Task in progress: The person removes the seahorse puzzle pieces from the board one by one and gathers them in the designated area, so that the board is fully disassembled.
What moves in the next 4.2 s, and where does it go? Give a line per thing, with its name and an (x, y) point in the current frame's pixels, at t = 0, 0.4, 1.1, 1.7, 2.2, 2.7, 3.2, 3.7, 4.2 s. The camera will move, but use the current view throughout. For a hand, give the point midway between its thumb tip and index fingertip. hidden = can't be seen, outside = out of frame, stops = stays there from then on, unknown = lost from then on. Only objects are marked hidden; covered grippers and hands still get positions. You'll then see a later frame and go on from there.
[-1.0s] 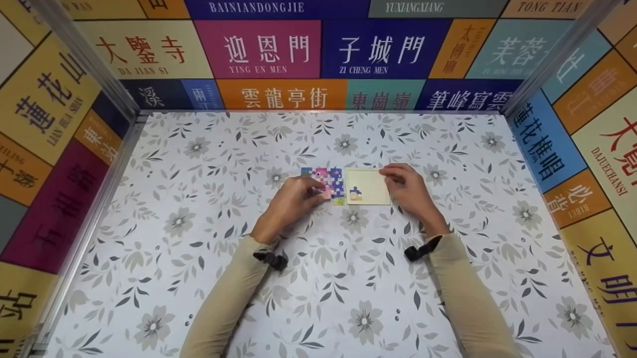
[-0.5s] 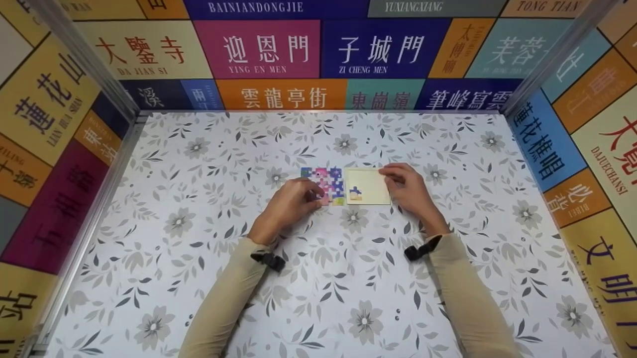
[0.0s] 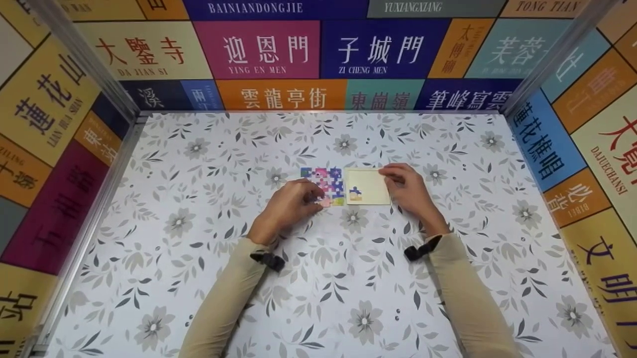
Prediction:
left hand: (328, 197) (328, 198) (328, 198) (328, 197) (341, 194) (362, 192) stops

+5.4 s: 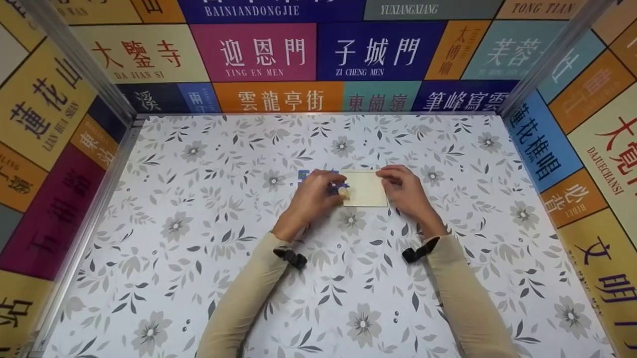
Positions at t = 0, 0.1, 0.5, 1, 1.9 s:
blue and yellow puzzle section: (343, 190) (340, 189) (333, 190) (323, 193) (303, 199)
left hand: (351, 184) (348, 183) (339, 184) (329, 187) (310, 197)

